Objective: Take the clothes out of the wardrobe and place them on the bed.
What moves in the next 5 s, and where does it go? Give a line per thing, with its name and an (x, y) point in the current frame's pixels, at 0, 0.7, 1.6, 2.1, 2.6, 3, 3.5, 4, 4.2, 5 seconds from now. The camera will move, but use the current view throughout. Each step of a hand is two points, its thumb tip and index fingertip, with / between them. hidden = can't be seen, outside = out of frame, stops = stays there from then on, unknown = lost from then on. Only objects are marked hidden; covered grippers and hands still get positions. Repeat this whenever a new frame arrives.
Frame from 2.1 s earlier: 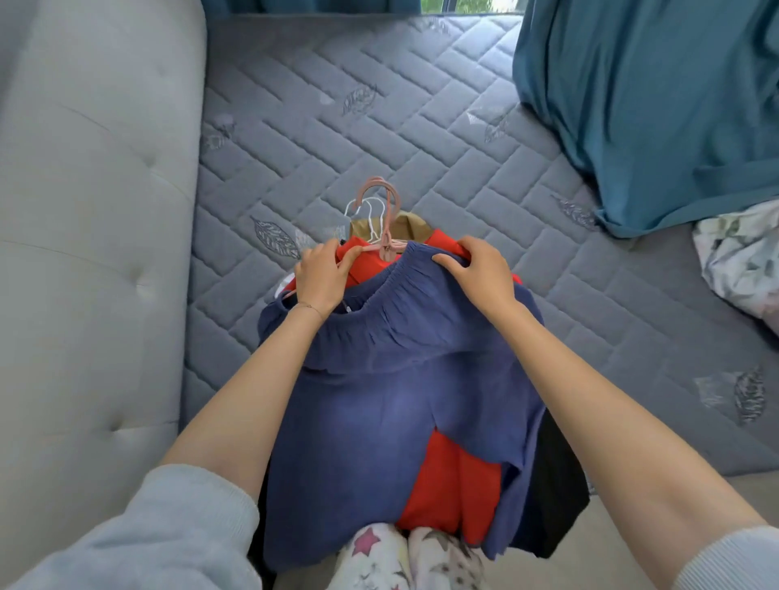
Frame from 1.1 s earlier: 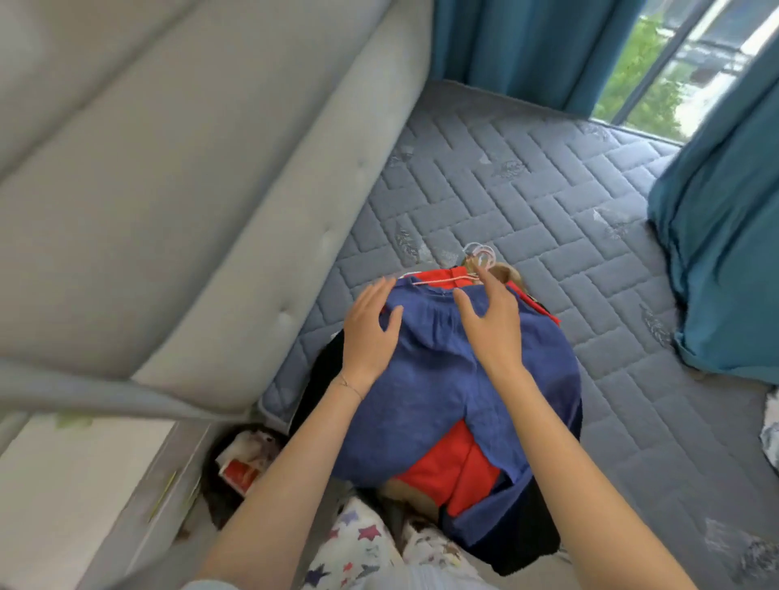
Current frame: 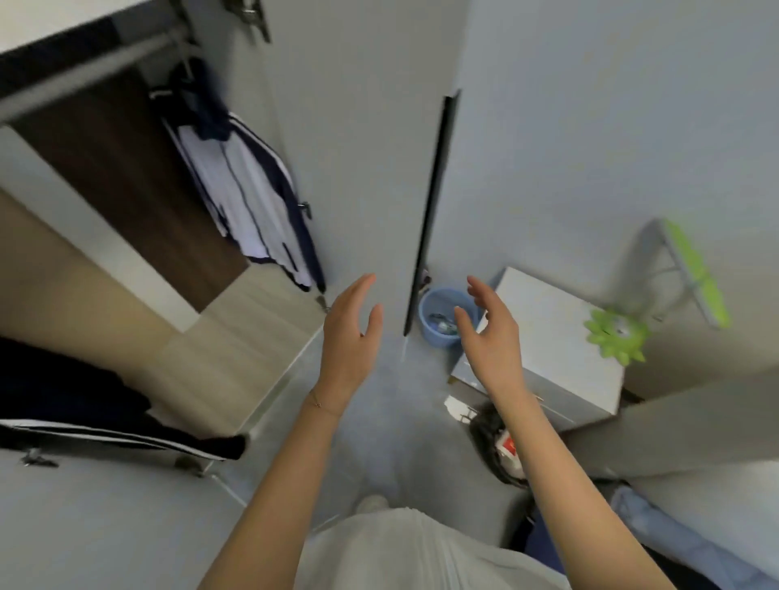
white and navy jacket on hanger: (243, 195) (243, 195) (242, 191) (230, 200) (183, 250) (152, 299) (143, 291) (194, 267) (216, 253) (392, 248)
navy striped track pants on purple hanger: (79, 401) (79, 401) (79, 401) (79, 401) (79, 401) (79, 401) outside (92, 290) (160, 287) (386, 339)
left hand: (371, 301)/(366, 273) (177, 201)/(160, 184) (130, 205)/(111, 193) (108, 219)/(87, 208) outside outside outside (89, 252)/(79, 243) (139, 236)/(140, 236) (392, 246)/(395, 255)
right hand: (452, 307)/(461, 276) (255, 174)/(254, 149) (220, 123)/(226, 124) (199, 136)/(212, 142) (133, 177)/(160, 185) (88, 209)/(124, 226) (84, 206)/(116, 227) (144, 198)/(160, 211) (185, 201)/(194, 214) (414, 282)/(427, 295)

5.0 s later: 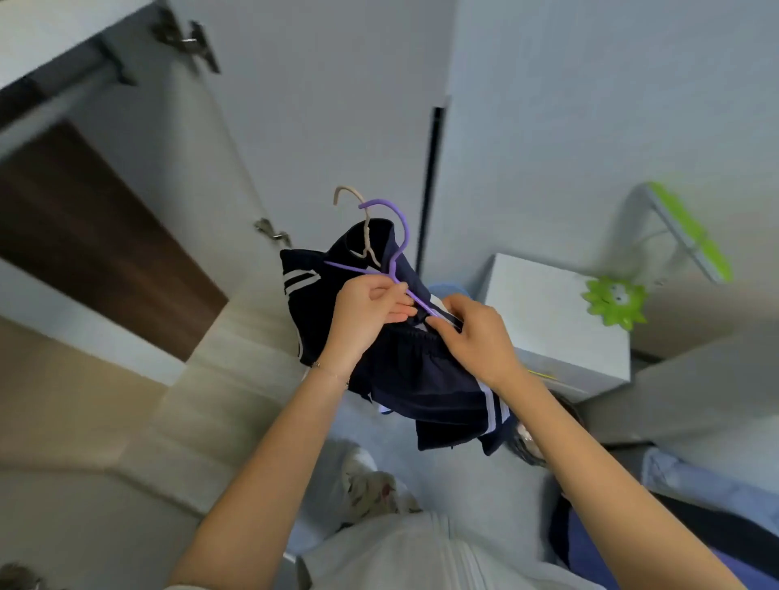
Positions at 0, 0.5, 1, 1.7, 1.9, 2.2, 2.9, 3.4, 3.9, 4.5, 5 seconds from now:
white and navy jacket on hanger: (396, 274) (593, 344) outside outside outside outside outside outside outside stops
navy striped track pants on purple hanger: (408, 371) (550, 415) (680, 529) outside outside outside outside outside outside outside outside
left hand: (408, 284)/(412, 291) (614, 321)/(597, 285) outside unknown
right hand: (437, 317)/(455, 330) (664, 401)/(687, 428) outside unknown

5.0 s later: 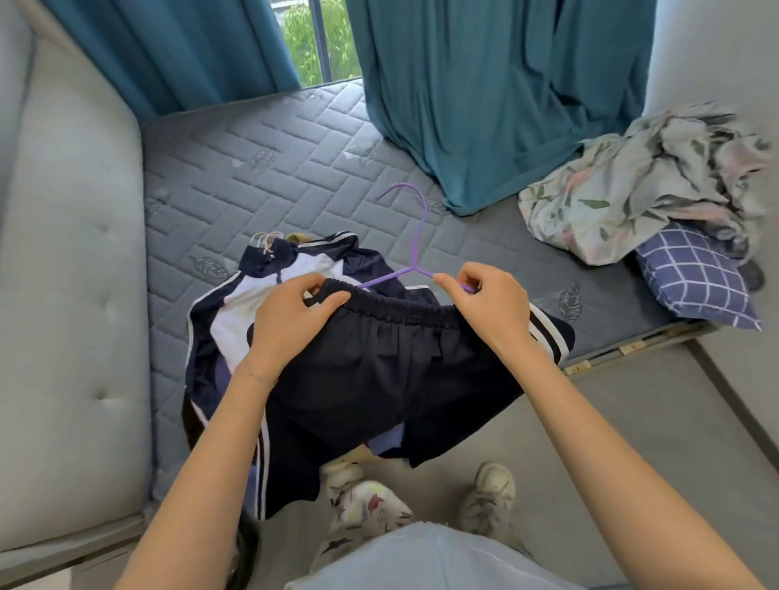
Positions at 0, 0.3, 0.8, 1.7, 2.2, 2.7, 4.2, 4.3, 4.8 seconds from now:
navy striped track pants on purple hanger: (383, 377) (478, 357) (542, 324) (614, 262) (557, 273) (542, 288) (575, 262) stops
left hand: (352, 291)/(344, 296) (502, 266)/(488, 271) (589, 211)/(572, 224) (665, 142)/(657, 154) (562, 184)/(555, 187) (531, 208)/(527, 203) (341, 347)/(311, 331) (311, 356)/(281, 340) (229, 332)/(202, 315)
right hand: (446, 274)/(477, 297) (601, 246)/(625, 270) (696, 188)/(724, 215) (746, 108)/(767, 125) (617, 164)/(625, 172) (571, 204)/(569, 194) (424, 290)/(409, 254) (398, 297)/(385, 260) (318, 293)/(307, 259)

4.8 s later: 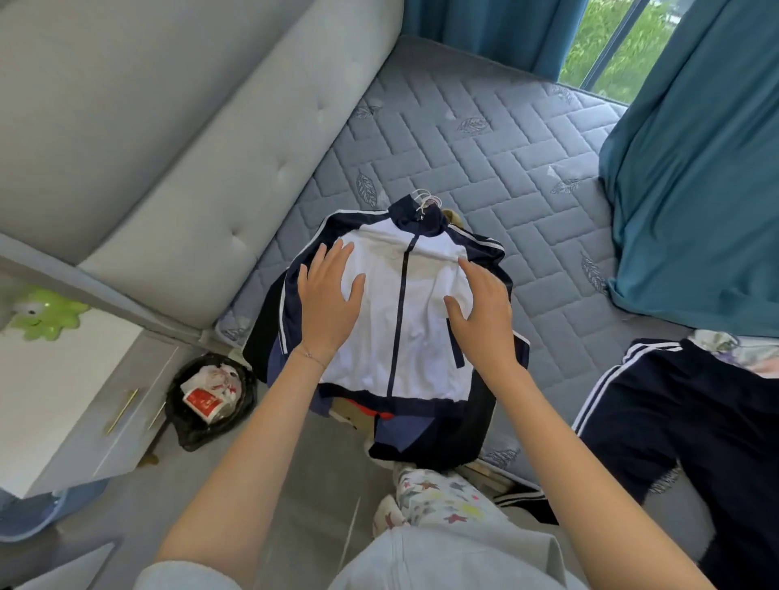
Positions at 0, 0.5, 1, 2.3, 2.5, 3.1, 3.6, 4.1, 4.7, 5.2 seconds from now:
white and navy jacket on hanger: (399, 310) (399, 310) (407, 335) (420, 330) (461, 369) (617, 511) (619, 455) (557, 401) (536, 401) (549, 393)
left hand: (358, 270)/(349, 241) (359, 210)/(355, 191) (381, 216)/(381, 207) (394, 211)/(395, 211) (436, 267)/(437, 266) (606, 424)/(602, 422) (612, 336)/(600, 340) (545, 298)/(541, 303) (535, 301)/(531, 303) (531, 293)/(530, 270)
right hand: (450, 294)/(463, 258) (429, 233)/(442, 206) (429, 229)/(442, 217) (504, 242)/(503, 277) (570, 304)/(571, 346) outside (762, 377)/(749, 403) (624, 321)/(620, 324) (578, 321)/(581, 313) (584, 309)/(597, 289)

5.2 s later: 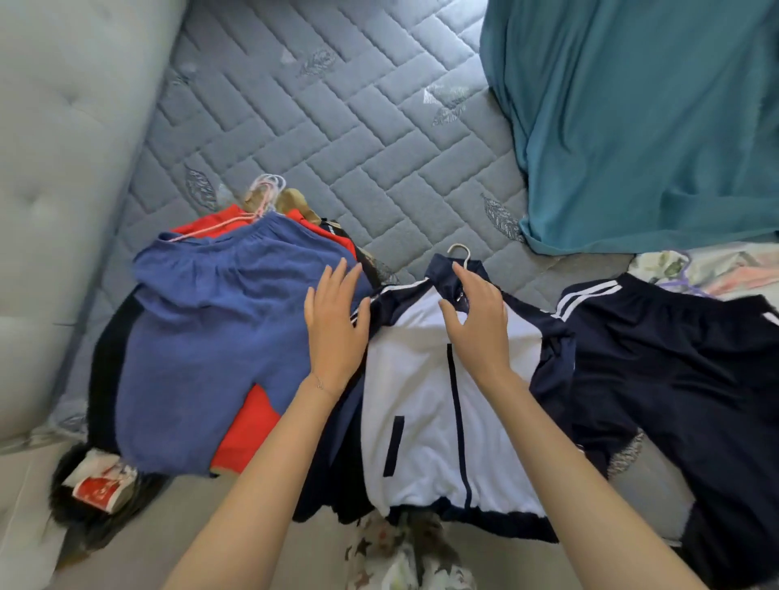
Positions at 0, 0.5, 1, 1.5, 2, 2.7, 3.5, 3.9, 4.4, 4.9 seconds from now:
blue pants on pink hanger: (231, 328) (231, 328) (231, 328) (231, 328) (252, 332) (219, 336) (176, 337) (35, 392) outside outside
left hand: (360, 301)/(353, 268) (177, 316)/(153, 277) (115, 282)/(111, 253) (164, 254)/(158, 235) (192, 231)/(196, 229) (145, 240)/(148, 239) (80, 229)/(87, 226) outside unknown
right hand: (441, 303)/(454, 268) (291, 318)/(304, 264) (195, 282)/(218, 245) (253, 256)/(269, 231) (269, 235)/(290, 215) (242, 245)/(259, 251) (198, 231)/(189, 236) outside unknown

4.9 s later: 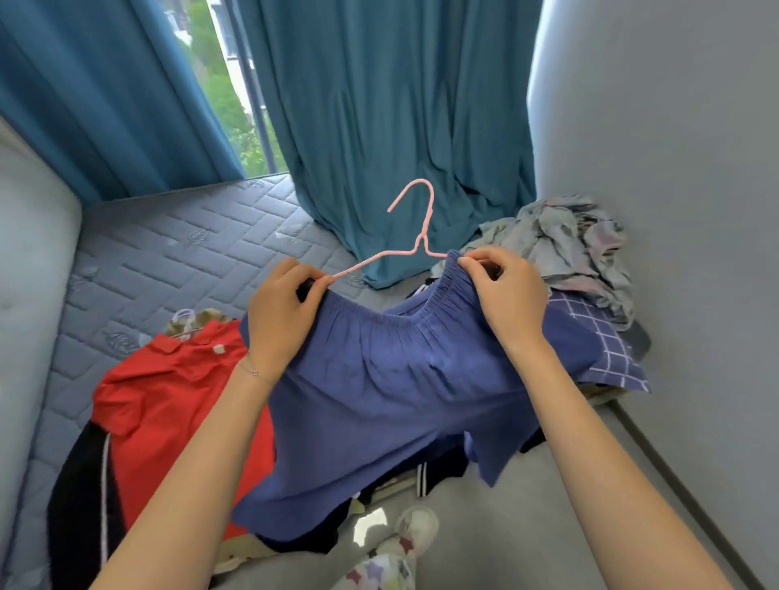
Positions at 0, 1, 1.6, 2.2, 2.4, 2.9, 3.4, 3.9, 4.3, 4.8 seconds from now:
blue pants on pink hanger: (396, 383) (492, 316) (475, 343) (481, 335) (481, 335) (481, 335) (481, 335) (481, 335) hidden hidden
red polo shirt on hanger: (164, 408) (164, 408) (164, 408) (164, 408) (164, 408) (164, 408) (164, 408) (164, 408) (211, 426) (199, 425)
left hand: (326, 277)/(322, 284) (447, 251)/(451, 252) (428, 288)/(429, 286) (415, 283)/(407, 270) (376, 307)/(362, 295) (196, 411)/(181, 388) (94, 412)/(81, 388) (105, 371)/(103, 356) (144, 361)/(141, 350) (125, 360)/(124, 363)
right hand: (466, 255)/(463, 264) (516, 224)/(515, 229) (475, 268)/(472, 265) (447, 264)/(440, 246) (415, 282)/(406, 261) (287, 354)/(276, 325) (182, 360)/(165, 333) (178, 341)/(177, 326) (212, 336)/(215, 322) (200, 336)/(211, 331)

